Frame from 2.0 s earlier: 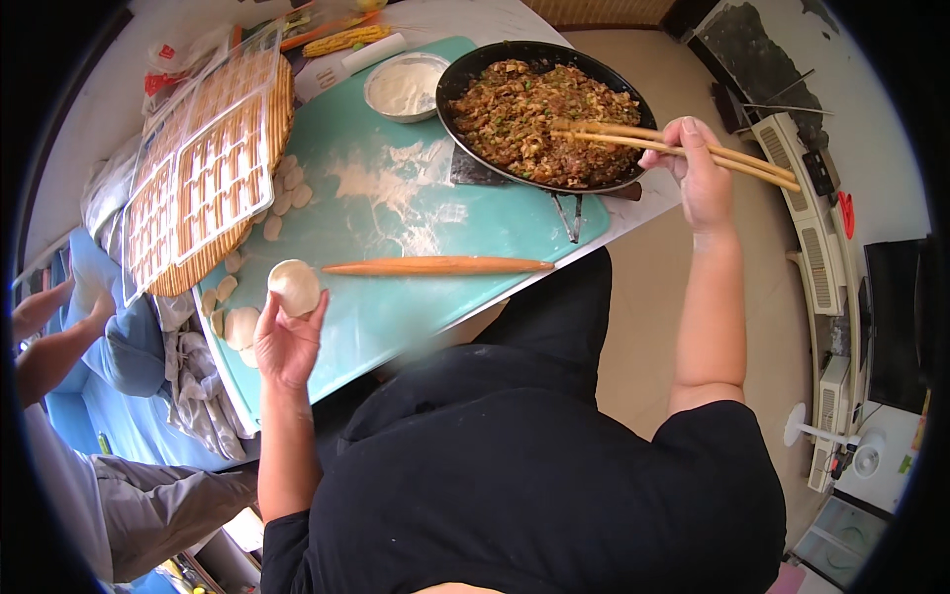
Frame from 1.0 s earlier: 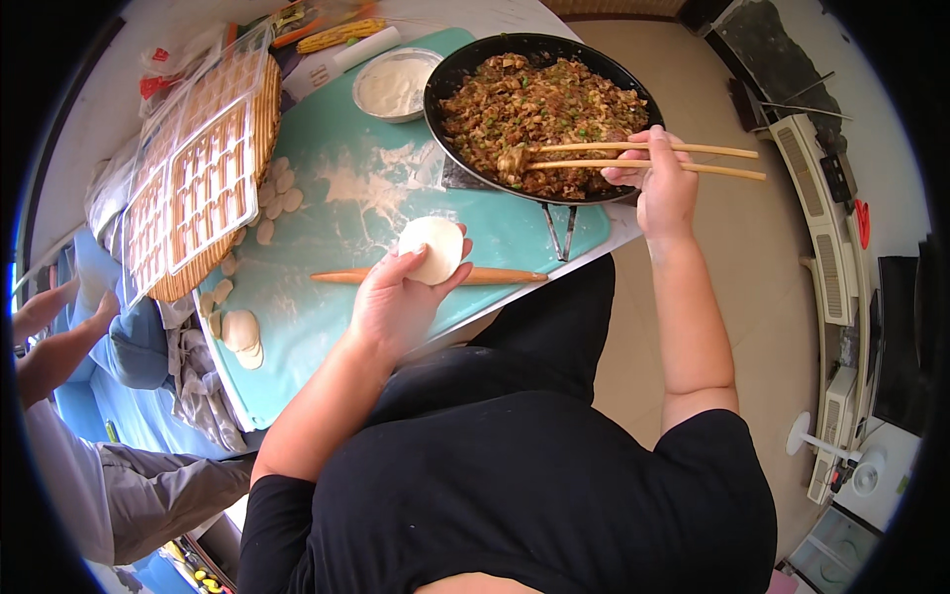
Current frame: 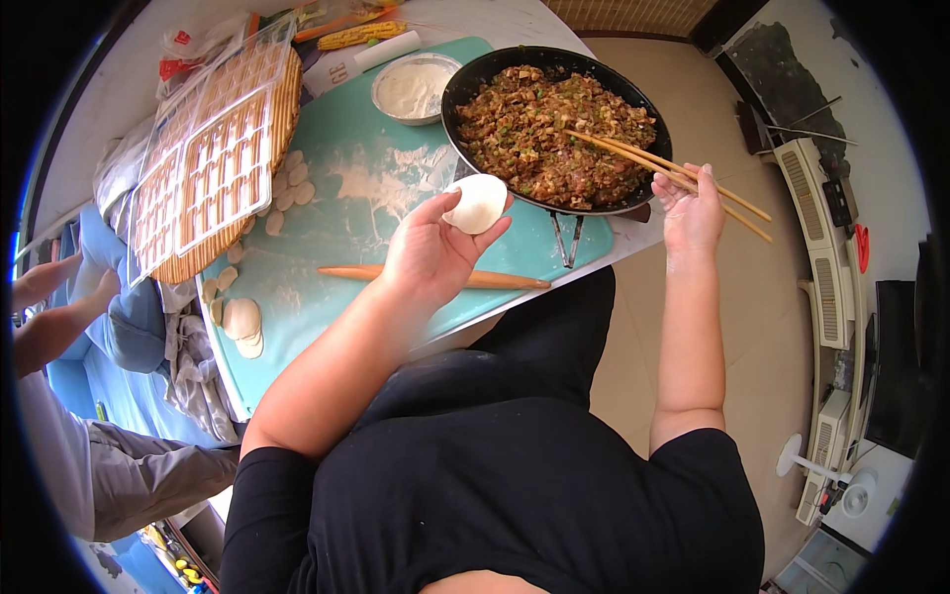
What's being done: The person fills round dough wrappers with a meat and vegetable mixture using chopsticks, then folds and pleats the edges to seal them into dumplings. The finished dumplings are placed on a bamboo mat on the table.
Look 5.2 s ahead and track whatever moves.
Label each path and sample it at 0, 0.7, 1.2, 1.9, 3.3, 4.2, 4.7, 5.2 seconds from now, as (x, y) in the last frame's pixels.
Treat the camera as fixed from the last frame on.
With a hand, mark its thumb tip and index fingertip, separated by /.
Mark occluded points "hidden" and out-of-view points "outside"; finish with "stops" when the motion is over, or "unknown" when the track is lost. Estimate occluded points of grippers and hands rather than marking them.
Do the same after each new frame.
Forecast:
round dough wrapper: (477, 203) (500, 164) (513, 172) (527, 159) (478, 178) (503, 204) (507, 215) (488, 219)
pair of wooden chopsticks: (671, 172) (664, 211) (679, 168) (704, 136) (650, 165) (648, 173) (647, 169) (651, 157)
left hand: (455, 190)/(483, 181) (470, 139)/(511, 132) (475, 142)/(524, 145) (493, 130)/(533, 128) (446, 156)/(477, 151) (465, 167)/(516, 172) (471, 176)/(521, 183) (451, 185)/(497, 192)
right hand: (707, 167)/(685, 167) (673, 194)/(646, 183) (691, 138)/(655, 139) (699, 99)/(672, 102) (702, 154)/(673, 154) (727, 134)/(700, 147) (707, 125)/(681, 139) (709, 129)/(682, 141)

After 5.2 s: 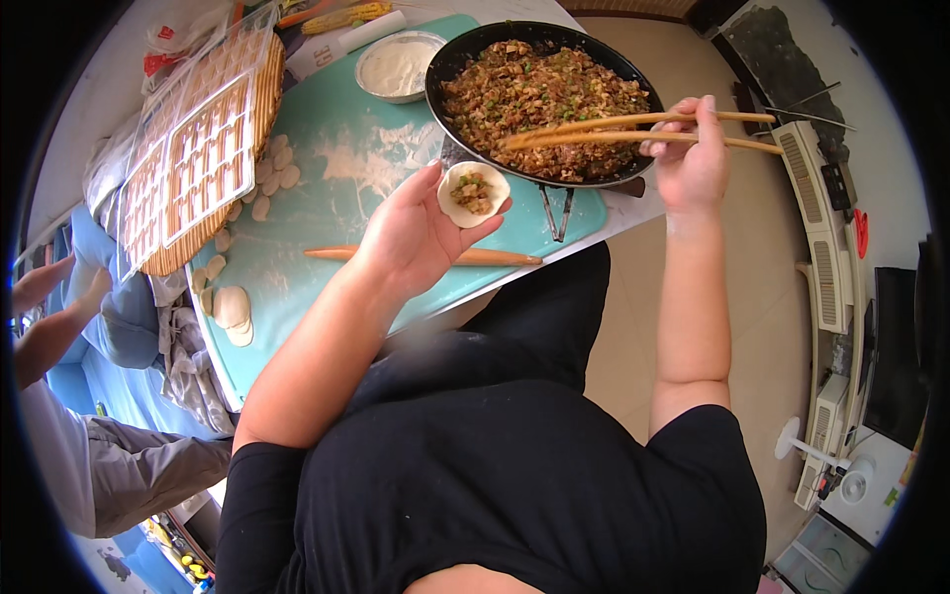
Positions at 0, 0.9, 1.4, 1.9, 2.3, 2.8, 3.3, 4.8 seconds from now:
round dough wrapper: (473, 193) (470, 202) (476, 179) (470, 189) (457, 201) (453, 215) (445, 221) (461, 199)
pair of wooden chopsticks: (643, 128) (626, 134) (645, 139) (653, 166) (619, 164) (596, 156) (583, 165) (668, 141)
left hand: (434, 159)/(482, 166) (434, 175)/(475, 179) (436, 149)/(480, 153) (431, 157)/(473, 154) (410, 164)/(471, 172) (400, 178)/(464, 186) (393, 183)/(459, 190) (411, 162)/(470, 167)
right hand: (703, 100)/(676, 111) (645, 103)/(624, 116) (701, 128)/(678, 133) (732, 136)/(693, 144) (697, 120)/(661, 139) (683, 108)/(651, 127) (658, 107)/(632, 131) (712, 116)/(684, 125)

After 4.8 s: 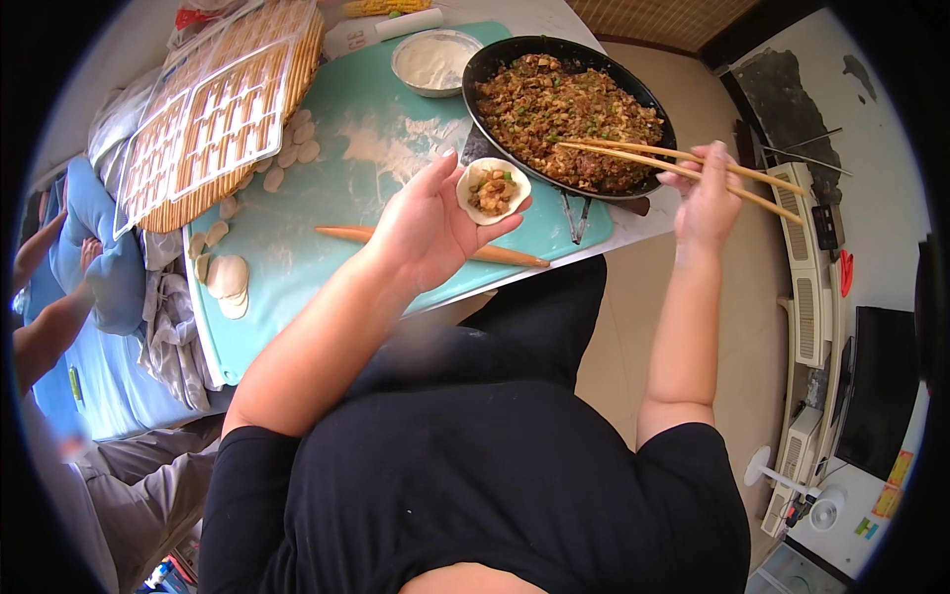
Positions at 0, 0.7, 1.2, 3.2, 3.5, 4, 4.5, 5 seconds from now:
round dough wrapper: (493, 190) (495, 209) (489, 212) (456, 223) (442, 224) (415, 240) (387, 268) (370, 276)
pair of wooden chopsticks: (683, 165) (635, 179) (623, 174) (602, 207) (674, 179) (659, 193) stops
left hand: (453, 147)/(503, 162) (449, 161)/(512, 183) (445, 164)/(508, 188) (410, 182)/(471, 195) (397, 189)/(454, 197) (376, 211)/(437, 211) (359, 241)/(406, 233) (366, 268)/(387, 242)
right hand: (725, 147)/(699, 152) (705, 138)/(672, 158) (697, 135)/(670, 152) (695, 167)/(650, 183) (710, 160)/(684, 163) (591, 228)/(591, 240) (420, 305)/(402, 296) (392, 300)/(388, 293)

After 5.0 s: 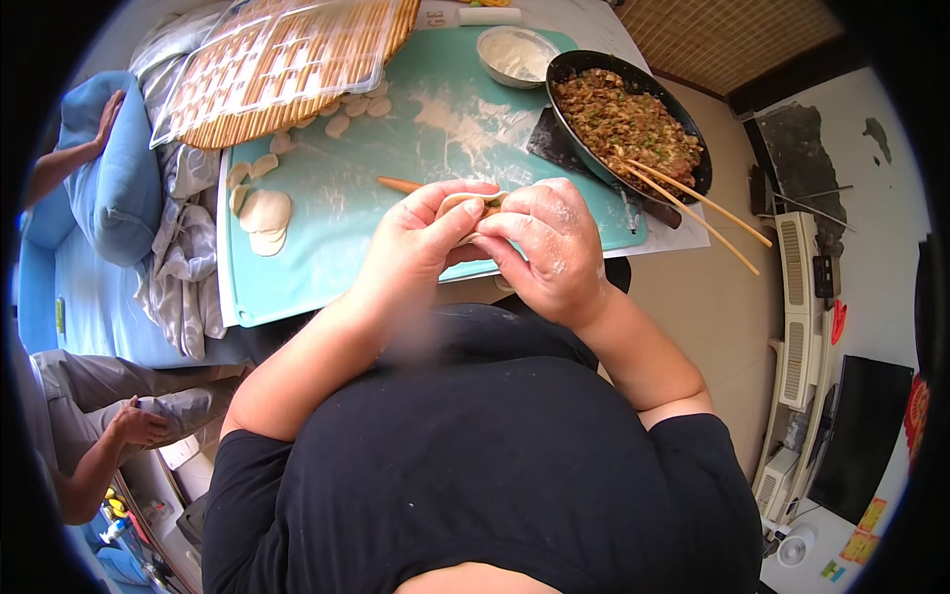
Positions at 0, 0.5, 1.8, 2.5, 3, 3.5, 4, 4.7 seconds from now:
round dough wrapper: (473, 212) (454, 226) (420, 244) (418, 242) (416, 244) (415, 241) (408, 241) (415, 246)
left hand: (476, 202)/(490, 188) (481, 250)/(481, 190) (431, 267)/(427, 215) (427, 268)/(420, 212) (430, 267)/(420, 214) (427, 264)/(418, 210) (430, 256)/(416, 209) (431, 265)/(423, 221)
right hand: (489, 240)/(495, 229) (485, 240)/(493, 225) (466, 230)/(456, 215) (473, 232)/(475, 226) (444, 255)/(449, 246) (457, 232)/(456, 217) (442, 243)/(447, 231) (429, 258)/(419, 210)

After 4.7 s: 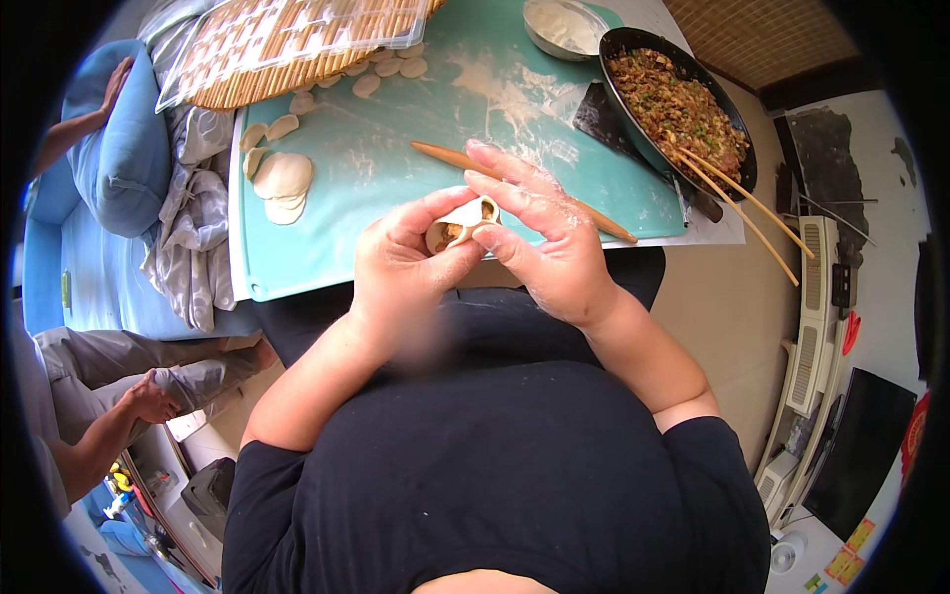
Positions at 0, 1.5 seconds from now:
round dough wrapper: (463, 223) (481, 215)
left hand: (479, 244)/(471, 194) (485, 233)/(487, 183)
right hand: (480, 238)/(471, 182) (511, 215)/(484, 161)

